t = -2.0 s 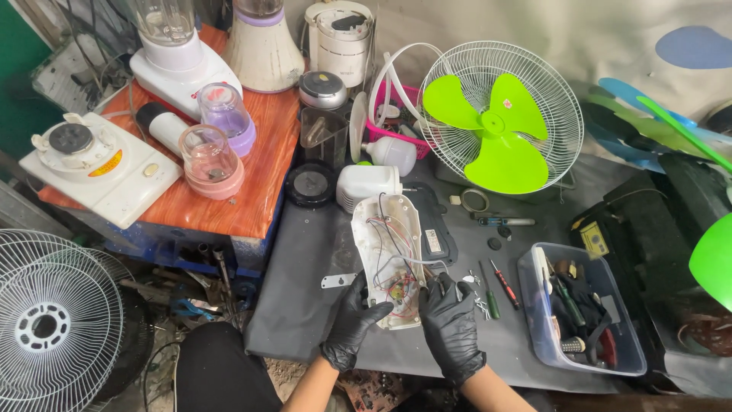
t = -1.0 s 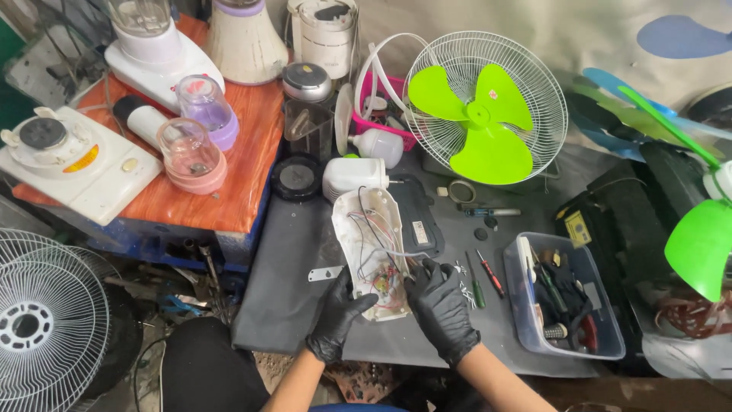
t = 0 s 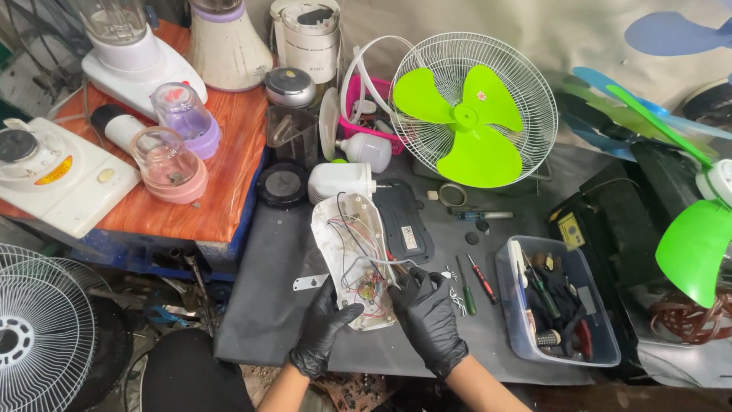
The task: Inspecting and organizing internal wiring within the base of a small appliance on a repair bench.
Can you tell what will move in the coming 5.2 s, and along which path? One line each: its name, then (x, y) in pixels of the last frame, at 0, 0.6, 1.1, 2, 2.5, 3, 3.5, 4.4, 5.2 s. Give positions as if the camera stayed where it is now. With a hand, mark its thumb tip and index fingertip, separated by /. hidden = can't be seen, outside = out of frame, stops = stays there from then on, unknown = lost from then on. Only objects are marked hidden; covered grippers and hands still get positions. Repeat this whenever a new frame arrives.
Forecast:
white plastic fan base housing with wiring: (356, 260) (351, 262) (356, 260) (365, 261) (369, 263) stops
left hand: (362, 306)/(351, 268) (364, 308)/(352, 274) (377, 307)/(352, 268) (379, 304)/(363, 266) (375, 305)/(362, 267) (392, 308)/(362, 268) (391, 303)/(362, 267) (385, 307)/(358, 263) (385, 309)/(366, 267)
right hand: (401, 295)/(393, 292) (399, 292)/(394, 282) (407, 289)/(412, 300) (414, 286)/(414, 299) (418, 290)/(414, 297) (424, 293)/(414, 287) (418, 303)/(411, 288) (427, 288)/(417, 288) (447, 296)/(443, 287)

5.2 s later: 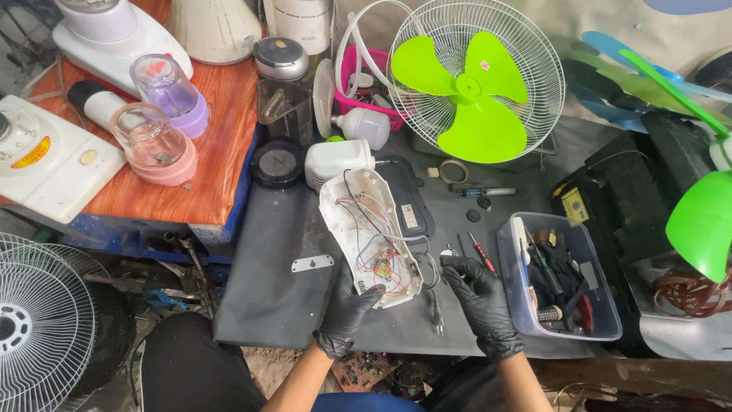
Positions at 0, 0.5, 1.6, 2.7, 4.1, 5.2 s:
small switch component with attached wires: hidden hidden hidden (405, 269) (411, 280) (421, 282)
left hand: (384, 286)/(363, 245) (381, 287)/(362, 246) (370, 287)/(347, 246) (371, 290)/(344, 243) (369, 291)/(342, 244) (362, 293)/(337, 247)
right hand: (446, 272)/(443, 263) (413, 283)/(416, 271) (404, 280)/(405, 265) (412, 281)/(401, 270) (418, 282)/(411, 282) (434, 285)/(429, 274)

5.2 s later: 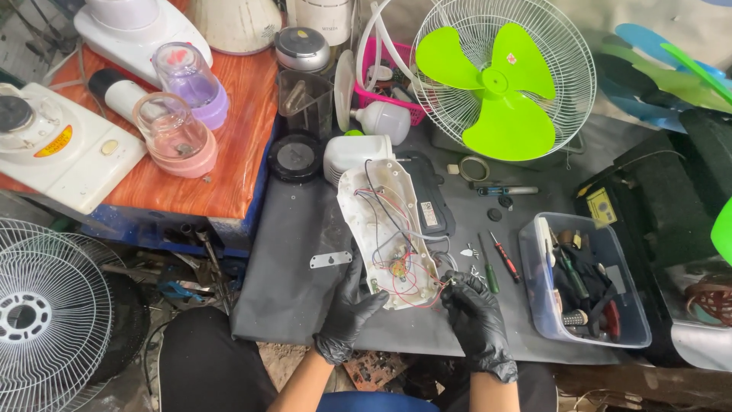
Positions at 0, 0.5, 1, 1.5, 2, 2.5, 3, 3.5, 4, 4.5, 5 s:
white plastic fan base housing with wiring: (384, 231) (383, 233) (382, 236) (379, 252) (371, 252) (376, 248) stops
small switch component with attached wires: (445, 283) (443, 286) (442, 283) (428, 282) (422, 283) (424, 282) (432, 283) (426, 284) (424, 281) (427, 285) (432, 286)
left hand: (387, 293)/(361, 244) (387, 292)/(363, 244) (386, 292)/(364, 245) (382, 289)/(369, 251) (353, 300)/(352, 254) (403, 289)/(395, 271) (428, 296)/(431, 275) (419, 292)/(419, 285) (416, 290)/(416, 282) (421, 292)/(424, 289) (427, 294)/(427, 289)
right hand: (459, 286)/(453, 275) (451, 291)/(449, 279) (446, 285)/(443, 277) (432, 281)/(431, 274) (425, 283)/(423, 276) (429, 283)/(427, 275) (435, 284)/(433, 279) (431, 286)/(428, 279) (427, 287)/(422, 282) (425, 291)/(428, 289) (431, 293)/(432, 286)

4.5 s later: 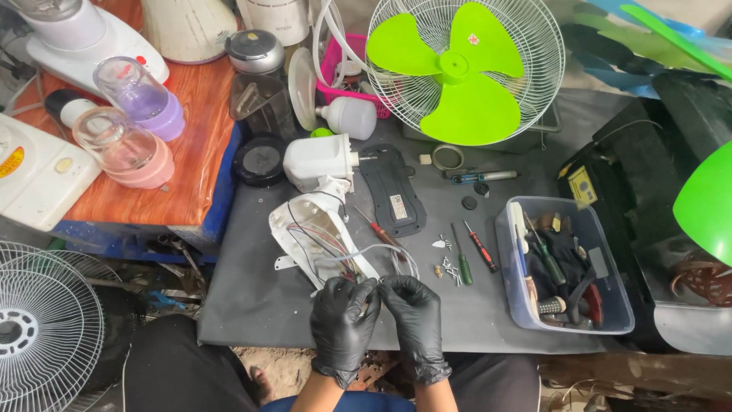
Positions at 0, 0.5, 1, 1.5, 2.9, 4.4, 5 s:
small switch component with attached wires: (379, 282) (383, 282) (385, 279) (386, 279) (390, 281) (399, 273) (400, 273)
left hand: (372, 289)/(373, 286) (377, 291)/(376, 286) (377, 289)/(378, 284) (377, 288)/(377, 284) (384, 281)/(366, 286) (388, 276)/(390, 263) (395, 284)/(393, 266)
right hand: (379, 288)/(382, 285) (384, 289)/(386, 282) (387, 289)/(391, 281) (389, 288)/(391, 284) (402, 280)/(392, 270) (406, 281)/(402, 268) (402, 280)/(401, 274)

